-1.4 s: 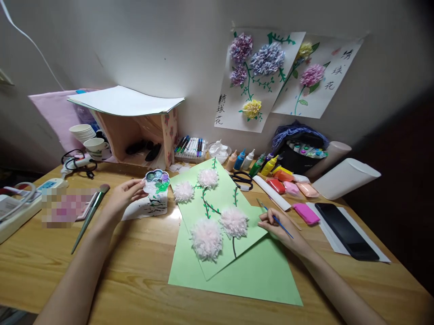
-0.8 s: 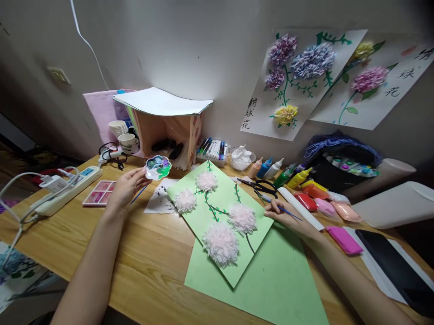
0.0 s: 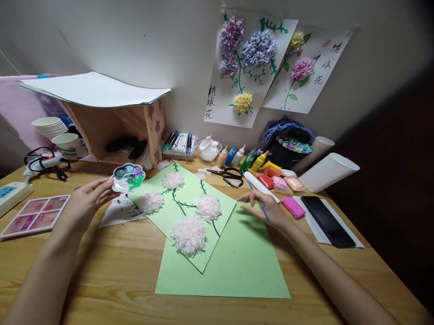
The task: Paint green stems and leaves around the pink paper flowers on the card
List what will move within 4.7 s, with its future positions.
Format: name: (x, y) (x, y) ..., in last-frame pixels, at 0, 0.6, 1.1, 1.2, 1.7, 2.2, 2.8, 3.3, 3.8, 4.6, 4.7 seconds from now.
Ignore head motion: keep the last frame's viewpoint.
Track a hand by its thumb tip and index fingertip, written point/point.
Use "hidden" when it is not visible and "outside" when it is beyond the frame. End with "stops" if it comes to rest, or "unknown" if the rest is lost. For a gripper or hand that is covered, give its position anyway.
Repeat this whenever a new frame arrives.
small flower-shaped paint palette: (128, 177) (141, 183) (178, 190) (154, 195) (107, 213) (114, 203) stops
long blue paintbrush: (258, 201) (248, 205) (242, 218) (220, 224) (122, 246) (114, 234) stops
white tissue paper sheet: (261, 187) (261, 187) (261, 187) (261, 187) (261, 187) (261, 187) (262, 181) (274, 185) (285, 181) (288, 193) (288, 194)
narrow folded white paper strip: (261, 188) (261, 188) (261, 188) (261, 188) (261, 188) (261, 188) (262, 182) (274, 186) (286, 183) (288, 195) (289, 196)
left hand: (118, 181)/(117, 180) (131, 185)/(130, 183) (170, 188)/(168, 189) (145, 194)/(144, 196) (101, 212)/(97, 215) (96, 207)/(95, 202) (278, 200)/(276, 207) (272, 188)/(273, 190) (286, 178)/(281, 181) (293, 189)/(289, 195) (289, 187)/(287, 199)
right hand: (243, 205)/(254, 207) (240, 205)/(236, 208) (237, 214)/(229, 214) (214, 221)/(202, 219) (127, 242)/(118, 244) (147, 215)/(142, 215) (270, 192)/(270, 187) (284, 191)/(279, 188) (292, 194)/(283, 189) (292, 203)/(276, 199) (292, 203)/(276, 199)

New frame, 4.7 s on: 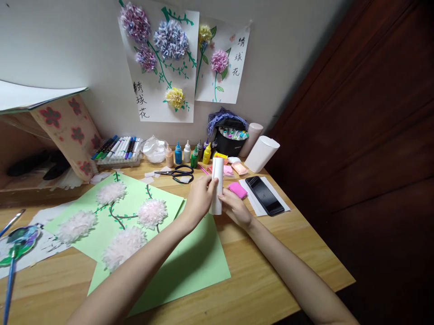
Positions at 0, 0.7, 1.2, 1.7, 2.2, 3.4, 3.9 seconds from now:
white tissue paper sheet: (217, 185) (226, 192) (180, 248) (134, 251) (165, 198) (175, 181) (184, 176)
narrow folded white paper strip: (217, 187) (228, 188) (215, 177) (217, 186) (220, 195) stops
black scissors: (178, 173) (178, 173) (178, 173) (176, 176) (180, 172) (190, 156) (198, 152)
left hand: (216, 179)/(217, 190) (225, 196)/(226, 202) (177, 240)/(174, 247) (133, 226)/(136, 234) (160, 184)/(164, 193) unknown
right hand: (218, 193)/(210, 192) (220, 185)/(217, 188) (214, 183)/(216, 174) (180, 177)/(179, 170) (192, 181)/(192, 177) (201, 173)/(202, 172) (205, 167)/(207, 167)

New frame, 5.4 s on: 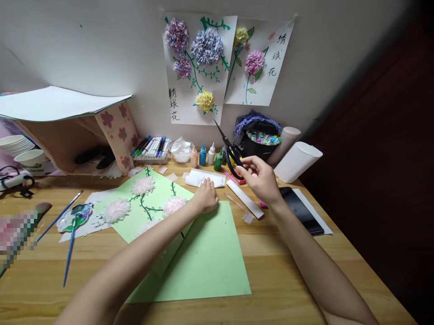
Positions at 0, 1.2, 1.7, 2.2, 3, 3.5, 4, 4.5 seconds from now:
small flower-shaped paint palette: (75, 218) (75, 218) (75, 218) (75, 218) (63, 208) (154, 200) (152, 200) (146, 199)
long blue paintbrush: (71, 250) (71, 250) (71, 250) (64, 248) (119, 190) (168, 193) (161, 201) (185, 198)
black scissors: (231, 154) (259, 186) (257, 191) stops
left hand: (215, 197)/(212, 183) (160, 188)/(170, 179) (43, 256)/(44, 263) (58, 228)/(62, 233) (54, 213)/(49, 218) (144, 201)/(140, 205) (141, 202)/(143, 198) (137, 200)/(138, 197)
right hand: (237, 167)/(240, 164) (256, 187)/(262, 186) (172, 212)/(175, 214) (68, 275)/(78, 272) (129, 189)/(124, 196) (176, 191)/(168, 197) (169, 201)/(160, 205) (197, 195)/(189, 199)

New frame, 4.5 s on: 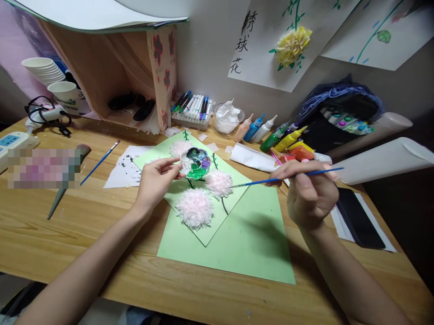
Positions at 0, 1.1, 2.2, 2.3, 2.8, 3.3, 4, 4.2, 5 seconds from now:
small flower-shaped paint palette: (195, 163) (192, 161) (192, 161) (192, 161) (193, 162) (194, 163) (196, 165) (203, 173) (202, 172)
long blue paintbrush: (285, 177) (256, 202) (258, 203) (258, 202) (255, 203) (257, 204) (261, 205) (263, 201) (281, 211)
left hand: (187, 163)/(182, 159) (183, 162)/(179, 158) (183, 162)/(179, 158) (183, 162)/(179, 158) (183, 163)/(180, 159) (185, 164)/(181, 161) (187, 165)/(184, 163) (194, 171)/(192, 170) (194, 172)/(191, 171)
right hand: (294, 175)/(277, 178) (256, 199)/(249, 203) (260, 200)/(252, 204) (260, 200)/(252, 203) (258, 200)/(251, 205) (259, 199)/(252, 204) (264, 202)/(256, 206) (269, 206)/(257, 202) (278, 204)/(269, 209)

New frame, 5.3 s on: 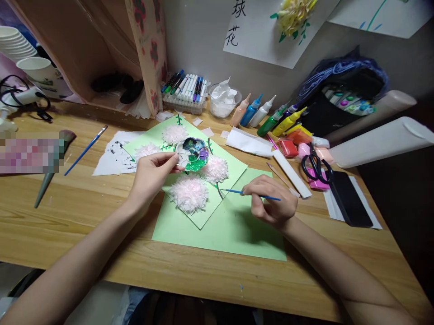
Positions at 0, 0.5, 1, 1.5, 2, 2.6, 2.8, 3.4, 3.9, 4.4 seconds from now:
small flower-shaped paint palette: (193, 154) (192, 155) (193, 155) (193, 154) (193, 154) (193, 155) (196, 158) (201, 164) (196, 159) (197, 159)
long blue paintbrush: (252, 194) (252, 197) (250, 199) (253, 199) (250, 198) (251, 196) (265, 198) (268, 195) (250, 196) (250, 198)
left hand: (183, 156)/(182, 156) (184, 155)/(182, 156) (183, 155)/(182, 156) (183, 155)/(182, 156) (183, 156)/(182, 156) (184, 156)/(183, 157) (187, 157)/(185, 159) (192, 162)/(191, 164) (187, 158)/(186, 160) (188, 158)/(187, 160)
right hand: (251, 191)/(242, 196) (253, 194)/(243, 200) (250, 195)/(241, 202) (251, 195)/(243, 200) (252, 193)/(243, 200) (252, 192)/(243, 197) (262, 193)/(252, 197) (267, 194)/(256, 195) (251, 194)/(242, 199) (251, 196)/(241, 202)

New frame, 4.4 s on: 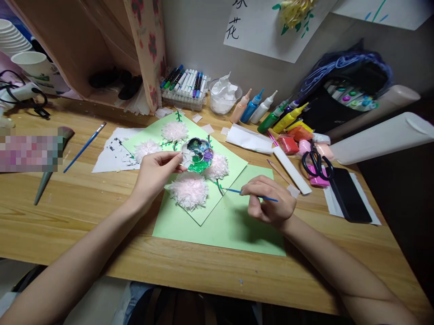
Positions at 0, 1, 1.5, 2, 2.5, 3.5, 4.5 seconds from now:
long blue paintbrush: (250, 194) (259, 176) (273, 174) (253, 180) (252, 182) (254, 186) (254, 186)
right hand: (252, 192)/(242, 198) (265, 177)/(254, 177) (281, 171)/(270, 174) (258, 176)/(251, 183) (258, 178)/(251, 184) (257, 180)/(252, 188) (259, 180)/(252, 188)

